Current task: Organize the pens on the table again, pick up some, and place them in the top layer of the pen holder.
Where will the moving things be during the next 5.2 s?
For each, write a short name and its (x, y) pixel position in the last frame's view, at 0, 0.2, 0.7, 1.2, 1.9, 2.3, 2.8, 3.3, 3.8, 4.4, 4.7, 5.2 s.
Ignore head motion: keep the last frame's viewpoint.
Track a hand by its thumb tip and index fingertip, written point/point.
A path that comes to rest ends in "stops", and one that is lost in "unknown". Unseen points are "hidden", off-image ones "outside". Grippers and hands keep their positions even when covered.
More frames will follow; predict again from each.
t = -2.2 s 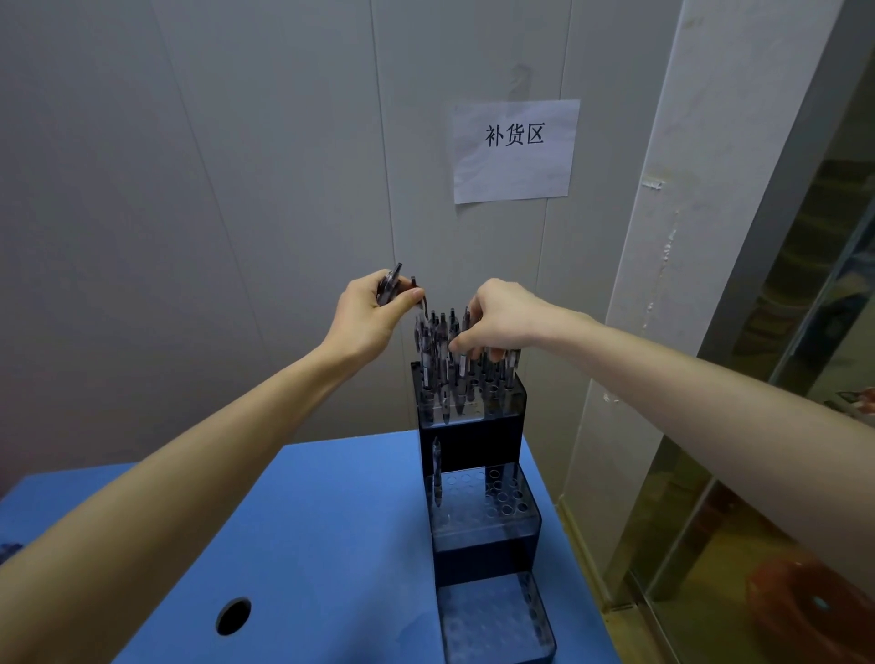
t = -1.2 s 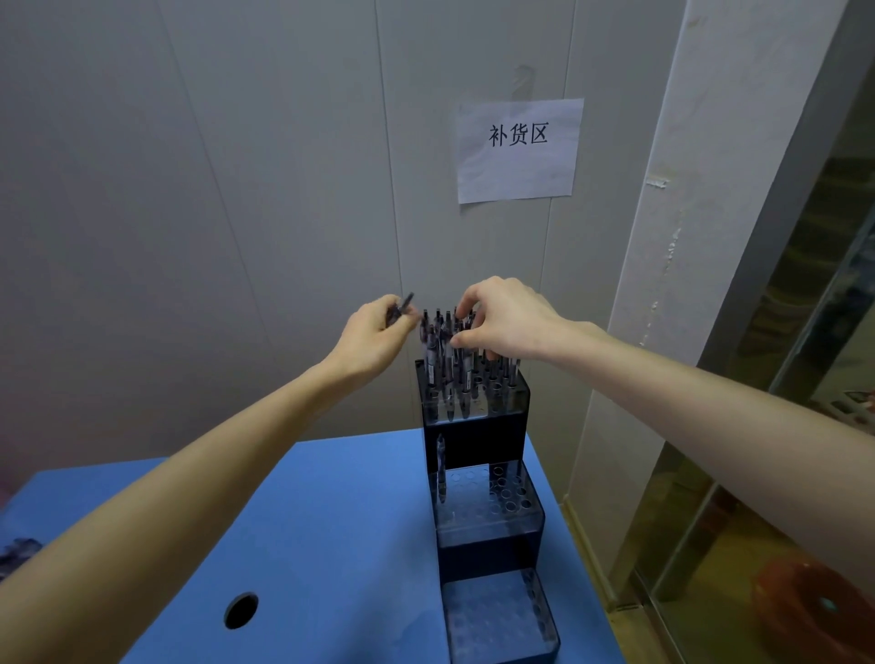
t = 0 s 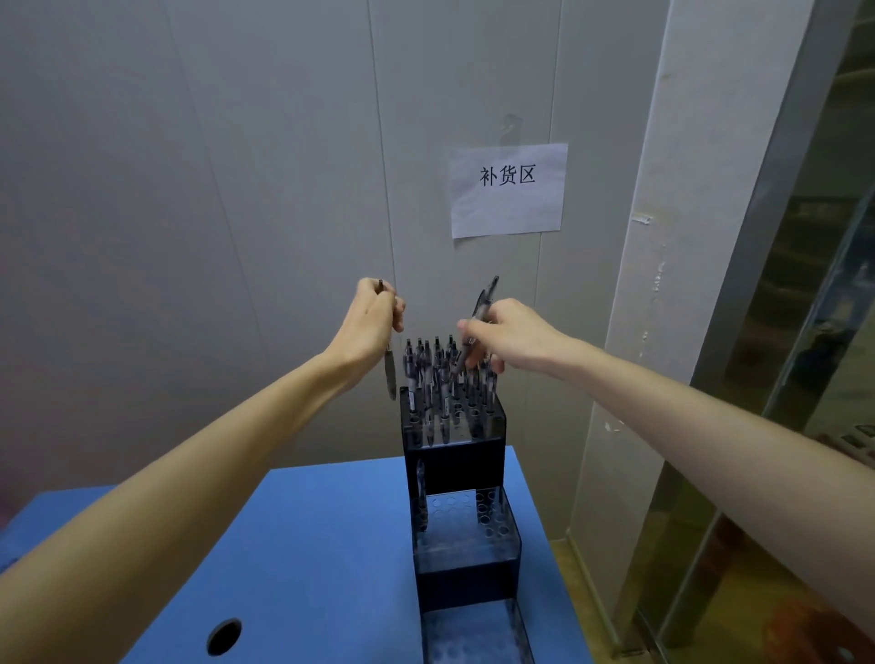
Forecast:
bunch of black gel pens: (388, 342) (391, 338) (401, 347) (400, 357) (406, 357) (409, 370) hidden hidden hidden hidden hidden hidden
bunch of black gel pens: (477, 324) (475, 323) (464, 331) (442, 335) (444, 334) (450, 338) (453, 347) hidden hidden hidden hidden hidden
left hand: (386, 299)/(394, 298) (396, 302)/(398, 293) (398, 321)/(395, 298) (405, 337)/(404, 327) (410, 340)/(407, 327) (413, 352)/(409, 340) (425, 381)/(414, 361) (423, 350)/(411, 336) (436, 346)/(430, 351) (429, 363)/(413, 332) (442, 384)/(400, 328) (356, 502)/(303, 452)
right hand: (463, 325)/(471, 346) (461, 332)/(482, 345) (448, 328)/(466, 340) (442, 322)/(441, 328) (448, 318)/(443, 321) (453, 322)/(447, 322) (457, 334)/(451, 337) (449, 357)/(443, 348) (439, 346)/(440, 347) (440, 362)/(439, 363) (443, 359)/(439, 355) (409, 440)/(400, 375)

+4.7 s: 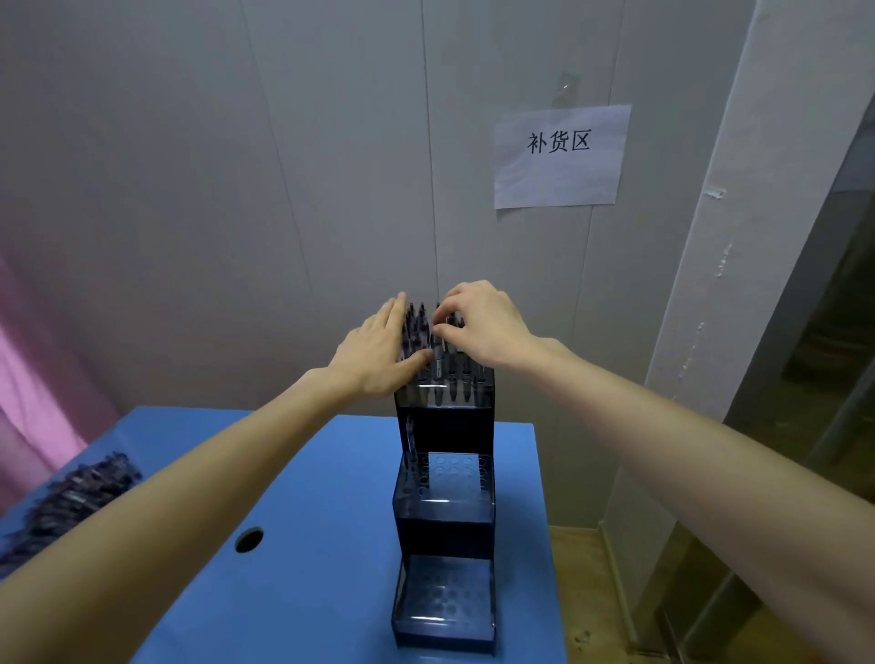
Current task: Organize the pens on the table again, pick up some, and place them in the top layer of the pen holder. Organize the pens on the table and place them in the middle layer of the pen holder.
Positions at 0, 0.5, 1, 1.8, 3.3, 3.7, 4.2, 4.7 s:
bunch of black gel pens: hidden hidden hidden hidden (122, 453) (122, 455) (142, 450) (159, 449)
left hand: (431, 347)/(401, 291) (340, 442)/(304, 394) outside outside (89, 458)/(104, 456) (92, 463)/(108, 459) (101, 457)/(113, 455) (121, 462)/(141, 446)
right hand: (434, 323)/(433, 320) (381, 392)/(385, 332) (104, 568)/(149, 493) outside/(37, 504) (118, 461)/(134, 454) (114, 464)/(135, 452) (140, 454)/(148, 451) (154, 449)/(163, 450)

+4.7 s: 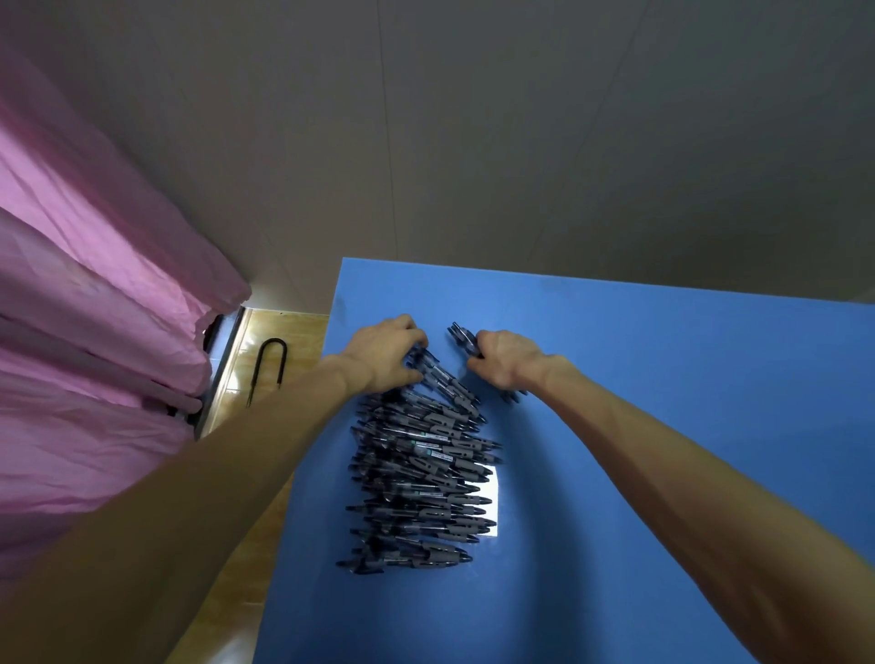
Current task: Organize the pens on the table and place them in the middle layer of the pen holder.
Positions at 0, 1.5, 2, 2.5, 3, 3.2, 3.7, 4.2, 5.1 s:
bunch of black gel pens: (479, 355) (583, 370) (739, 454) outside hidden hidden hidden outside outside
bunch of black gel pens: (440, 378) (518, 351) (605, 441) outside outside hidden hidden outside outside
left hand: (422, 374)/(423, 341) (539, 338)/(528, 333) (656, 414)/(638, 416) outside outside outside outside outside outside
right hand: (472, 356)/(485, 356) (584, 353)/(583, 371) (717, 432)/(702, 442) outside unknown

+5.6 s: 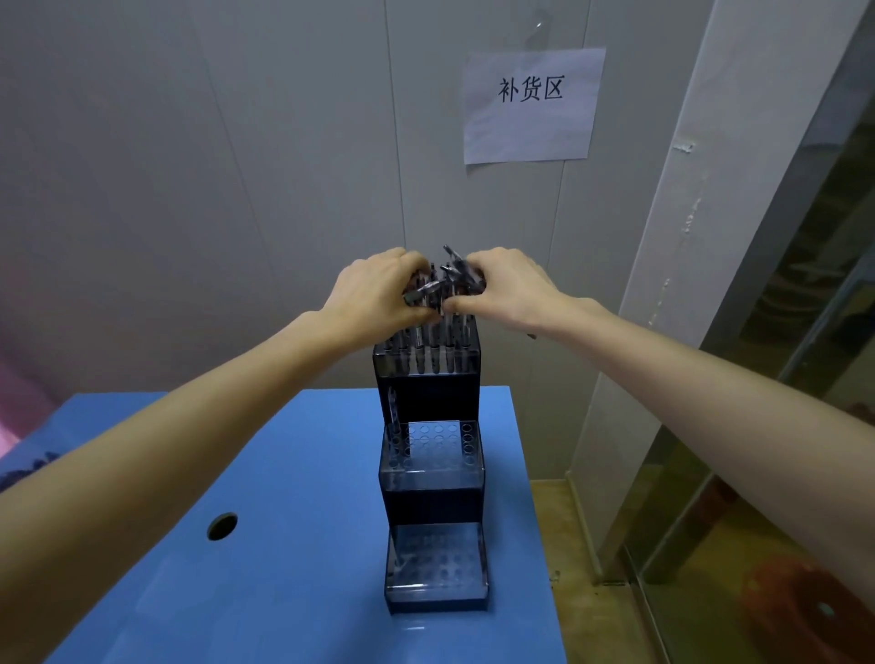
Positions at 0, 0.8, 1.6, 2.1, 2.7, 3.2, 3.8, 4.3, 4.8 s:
bunch of black gel pens: (465, 278) (508, 303) (506, 377) (486, 380) (466, 398) (478, 406) (492, 397) (476, 396) (478, 394)
bunch of black gel pens: (422, 290) (391, 273) (434, 380) (444, 397) (434, 403) (443, 393) (447, 393) (427, 377) (449, 393)
left hand: (444, 309)/(422, 278) (413, 239)/(403, 271) (455, 375)/(430, 365) (453, 383)/(437, 370) (438, 394)/(430, 393) (465, 374)/(452, 368) (455, 378)/(435, 399) (423, 365)/(432, 367) (452, 366)/(455, 364)
right hand: (444, 302)/(478, 295) (484, 264)/(487, 299) (492, 370)/(504, 369) (481, 367)/(498, 369) (468, 392)/(487, 398) (470, 415)/(485, 415) (488, 380)/(487, 393) (475, 370)/(481, 376) (473, 371)/(478, 377)

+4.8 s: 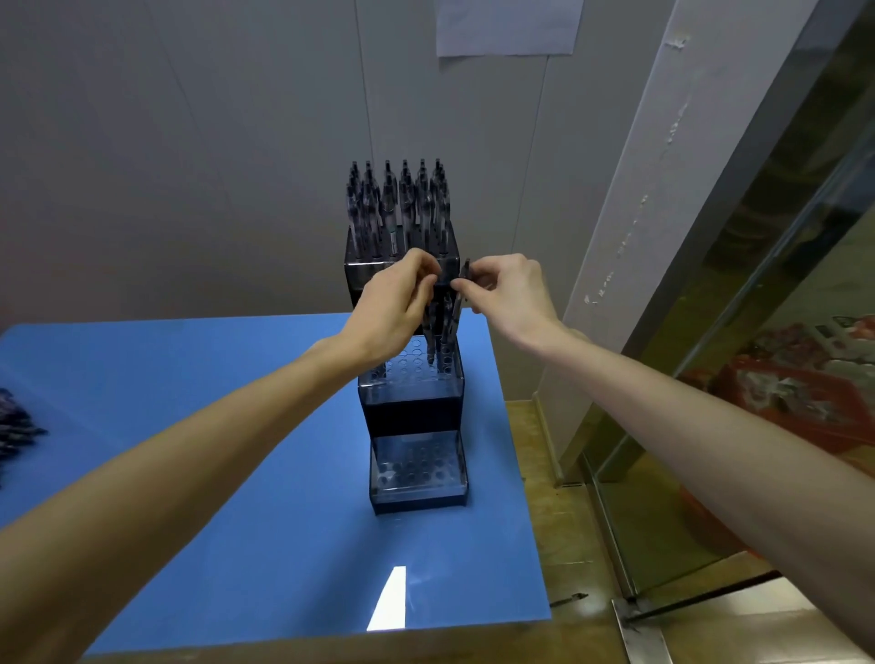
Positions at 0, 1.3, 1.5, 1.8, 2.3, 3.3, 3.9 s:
bunch of black gel pens: (457, 304) (446, 333) (446, 333) hidden hidden hidden hidden
bunch of black gel pens: (427, 304) (433, 334) (433, 334) hidden hidden hidden hidden
left hand: (430, 275)/(433, 273) (424, 324)/(426, 293) (398, 342)/(390, 304) (272, 455)/(245, 394) outside outside outside
right hand: (452, 280)/(458, 287) (453, 332)/(467, 323) (456, 359)/(475, 322) (374, 444)/(387, 375) outside outside outside/(5, 388)

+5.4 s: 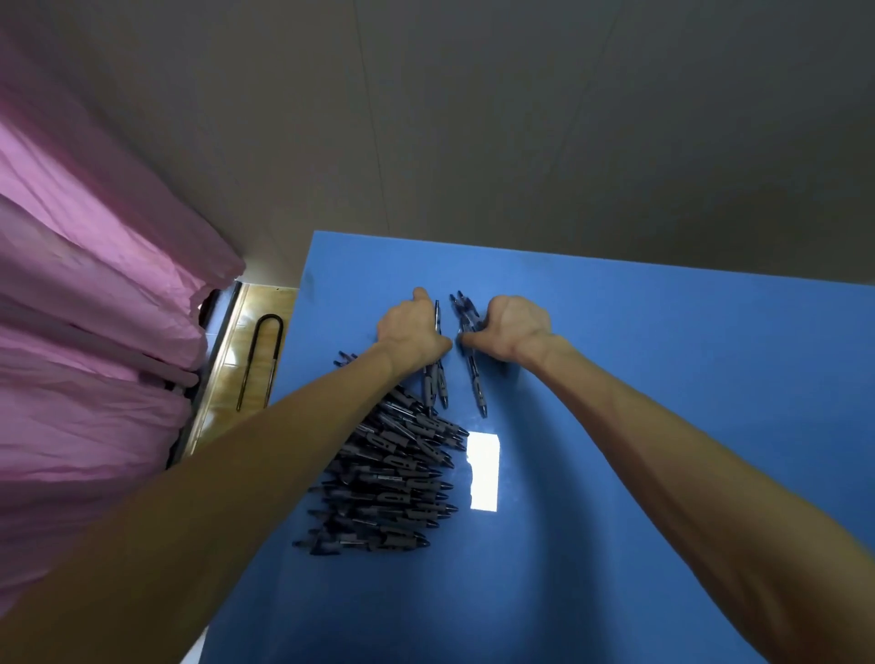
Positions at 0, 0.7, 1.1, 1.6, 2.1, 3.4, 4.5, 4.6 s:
bunch of black gel pens: (472, 340) (503, 351) (539, 367) (741, 562) outside outside outside outside
bunch of black gel pens: (435, 361) (426, 329) (420, 343) (505, 528) outside outside outside outside
left hand: (444, 338)/(420, 310) (431, 297)/(436, 301) (437, 305)/(431, 320) (535, 490)/(522, 513) outside outside outside outside
right hand: (462, 335)/(493, 332) (489, 343)/(515, 348) (522, 360)/(551, 377) (755, 544)/(709, 582) outside outside outside outside

